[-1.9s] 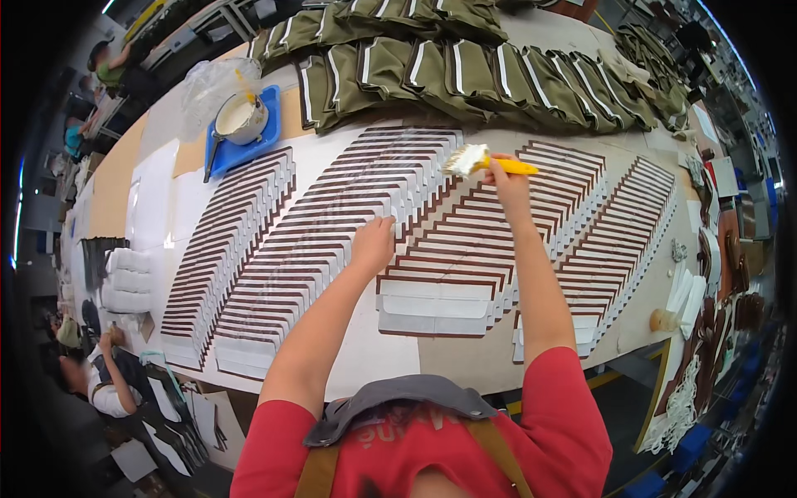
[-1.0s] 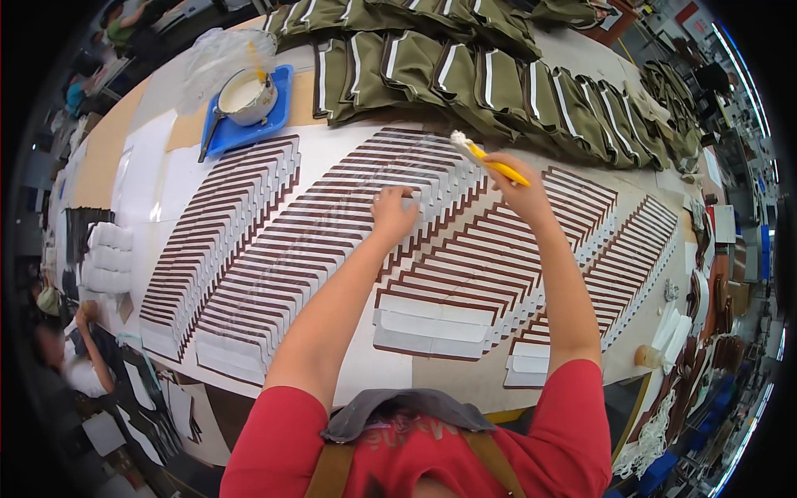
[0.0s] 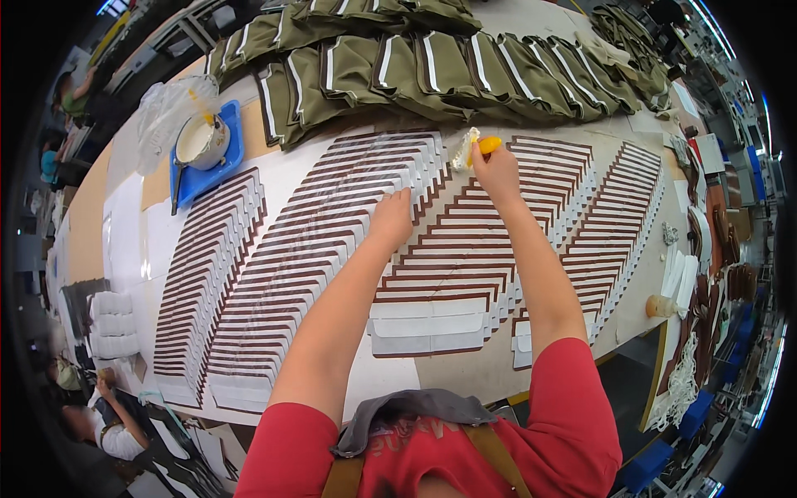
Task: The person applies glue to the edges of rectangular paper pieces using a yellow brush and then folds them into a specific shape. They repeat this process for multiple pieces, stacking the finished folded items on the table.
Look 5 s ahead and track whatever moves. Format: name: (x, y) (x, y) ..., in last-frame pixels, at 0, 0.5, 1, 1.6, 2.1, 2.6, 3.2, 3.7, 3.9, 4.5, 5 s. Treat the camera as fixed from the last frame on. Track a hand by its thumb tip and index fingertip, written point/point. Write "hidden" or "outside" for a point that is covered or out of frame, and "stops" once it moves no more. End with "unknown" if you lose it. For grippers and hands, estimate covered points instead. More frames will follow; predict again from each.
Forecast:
yellow glue brush: (479, 147) (500, 155) (470, 158) (463, 176) (426, 212) (402, 240) (441, 208) (407, 241) (361, 290) (370, 282) (337, 323)
left hand: (401, 213)/(406, 194) (403, 195)/(398, 175) (394, 213)/(396, 190) (382, 230)/(385, 209) (381, 238)/(383, 214) (354, 266)/(356, 241) (348, 256)/(347, 236) (329, 292)/(328, 267) (330, 290)/(329, 264) (303, 329)/(304, 304) (286, 340)/(289, 322)
right hand: (474, 145)/(479, 150) (492, 155)/(491, 151) (462, 161)/(464, 157) (459, 175)/(458, 173) (429, 204)/(429, 202) (398, 242)/(402, 236) (431, 207)/(436, 204) (396, 238)/(400, 235) (357, 290)/(360, 287) (363, 280)/(368, 277) (329, 327)/(334, 324)

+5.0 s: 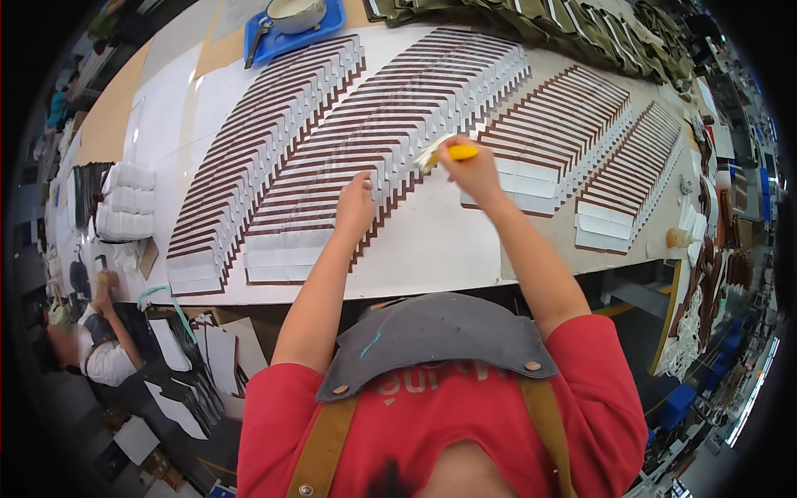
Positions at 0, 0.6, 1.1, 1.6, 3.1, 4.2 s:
yellow glue brush: (446, 153) (415, 192) (413, 204) (403, 228) (459, 164) (465, 96)
left hand: (361, 191)/(367, 174) (352, 209)/(356, 188) (317, 256)/(321, 235) (321, 253)/(323, 232) (322, 250)/(322, 230) (424, 239)/(424, 235)
right hand: (438, 154)/(440, 156) (408, 195)/(410, 193) (402, 209)/(405, 206) (383, 239)/(387, 236) (446, 169)/(449, 168) (484, 77)/(479, 84)

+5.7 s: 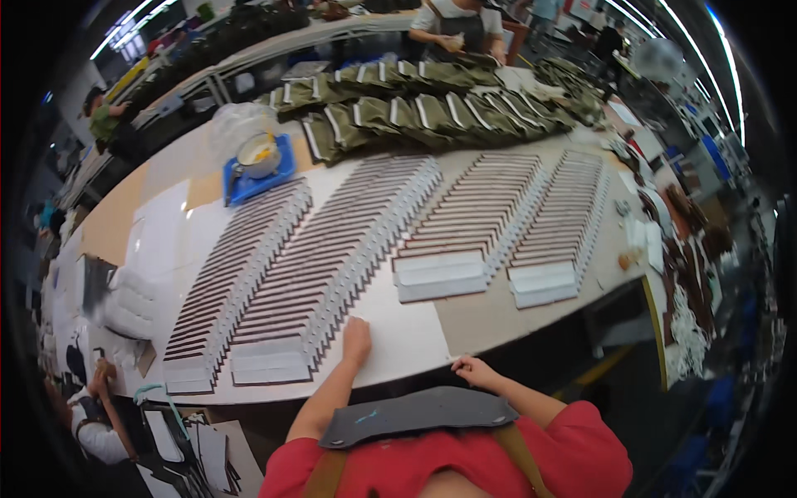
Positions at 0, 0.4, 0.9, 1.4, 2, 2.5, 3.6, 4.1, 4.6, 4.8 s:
batch of white brown-edged pieces: (448, 249) (448, 249) (448, 249) (448, 249) (448, 249) (454, 254) (516, 231) (442, 303) stops
left hand: (367, 327)/(365, 327) (378, 367)/(375, 366) (426, 350)/(430, 345) (496, 361)/(495, 350) (471, 282)/(453, 265) (474, 263)/(450, 257) (522, 220)/(498, 215) (459, 341)/(454, 319) (511, 282)/(513, 278) (537, 261)/(540, 256)
right hand: (457, 374)/(455, 371) (516, 447)/(521, 445) (502, 337)/(503, 336) (526, 249)/(526, 251) (470, 212)/(467, 206) (464, 196)/(458, 210) (524, 208)/(510, 222) (478, 338)/(468, 342) (531, 200)/(531, 205) (535, 173)/(534, 176)

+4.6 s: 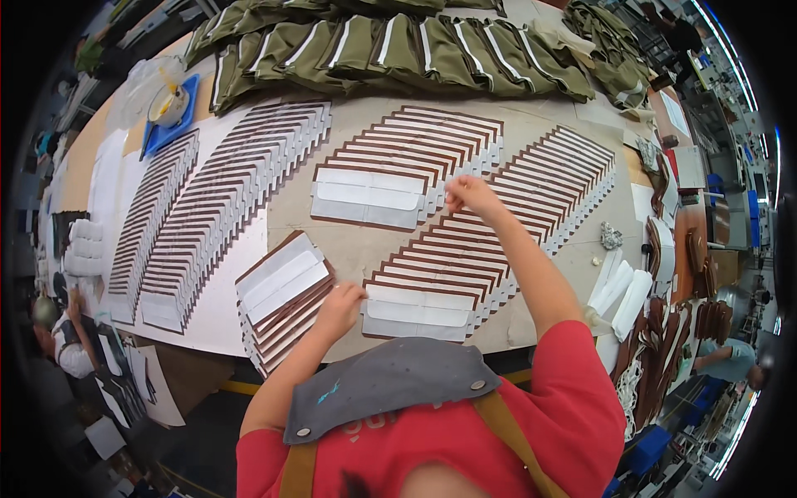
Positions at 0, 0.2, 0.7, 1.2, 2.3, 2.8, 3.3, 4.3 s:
left hand: (359, 300)/(362, 297) (409, 283)/(415, 279) (422, 261)/(424, 252) (401, 300)/(402, 294) (385, 348)/(393, 344) (359, 387)/(364, 375) (415, 228)/(400, 201) (424, 166)/(402, 162)
right hand: (448, 187)/(448, 192) (485, 142)/(484, 144) (488, 140)/(487, 139) (512, 133)/(511, 138) (468, 406)/(466, 401) (483, 183)/(493, 190) (453, 119)/(457, 114) (427, 148)/(422, 167)

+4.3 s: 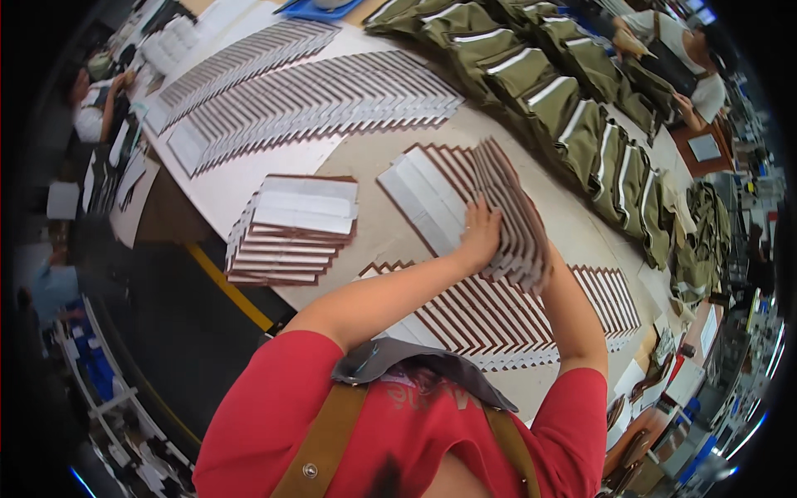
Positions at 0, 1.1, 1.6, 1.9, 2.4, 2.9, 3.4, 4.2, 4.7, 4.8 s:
batch of white brown-edged pieces: (473, 209) (357, 208) (335, 230) (337, 224) stops
white rectangular piece with brown edges: hidden hidden hidden hidden (286, 200) (302, 214) (258, 305) (439, 198) (433, 194) (434, 192)
white rectangular piece with brown edges: hidden hidden hidden hidden hidden hidden (257, 308) (428, 211) (422, 207) (422, 205)
white rectangular piece with brown edges: hidden hidden hidden hidden hidden hidden (231, 325) (412, 228) (406, 228) (405, 227)
left hand: (498, 214)/(482, 195) (316, 233)/(351, 213) (302, 288)/(286, 253) (292, 288)/(274, 273) (268, 259)/(265, 250) (271, 267)/(275, 262) (191, 280)/(218, 258) (365, 205)/(352, 185) (365, 204)/(363, 180) (365, 202)/(367, 177)
right hand: (512, 203)/(495, 213) (330, 247)/(327, 240) (427, 236)/(435, 223) (328, 298)/(315, 263) (340, 239)/(328, 223) (361, 232)/(352, 222) (309, 351)/(282, 334) (480, 241)/(497, 229) (469, 230)/(483, 229) (476, 228)/(485, 226)

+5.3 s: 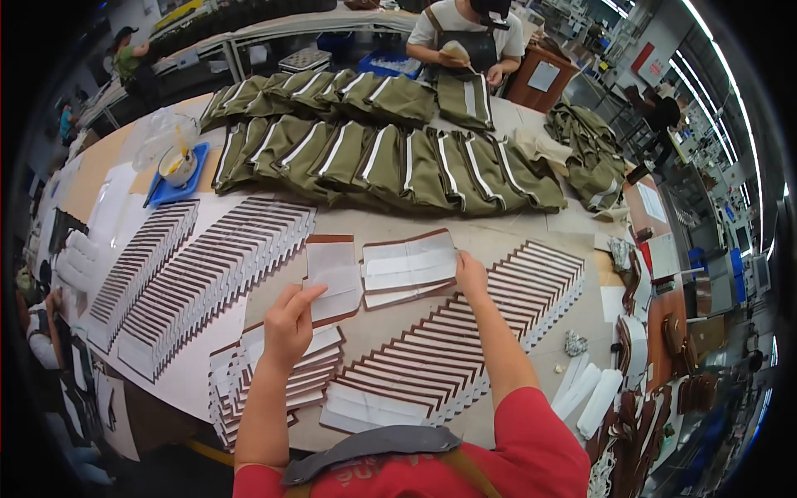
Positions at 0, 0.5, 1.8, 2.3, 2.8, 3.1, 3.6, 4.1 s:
white rectangular piece with brown edges: (410, 261) (423, 262) (480, 229) (385, 277) (388, 280) (388, 280) (387, 278) (397, 266)
white rectangular piece with brown edges: (408, 286) (414, 284) (392, 265) (384, 254) (384, 254) (384, 254) (385, 252) (401, 239)
white rectangular piece with brown edges: (334, 278) (324, 319) (322, 324) stops
left hand: (306, 299)/(318, 288) (281, 328)/(279, 317) (350, 286)/(350, 275) (336, 287)/(340, 294) (338, 295)/(335, 300) (338, 294)/(333, 298) (342, 291)/(336, 295) (350, 268)/(343, 270)
right hand: (461, 257)/(461, 253) (474, 260)/(477, 257) (513, 257)/(513, 253) (430, 264)/(431, 264) (433, 266)/(438, 268) (431, 267)/(438, 268) (430, 266)/(438, 251) (445, 257)/(449, 259)

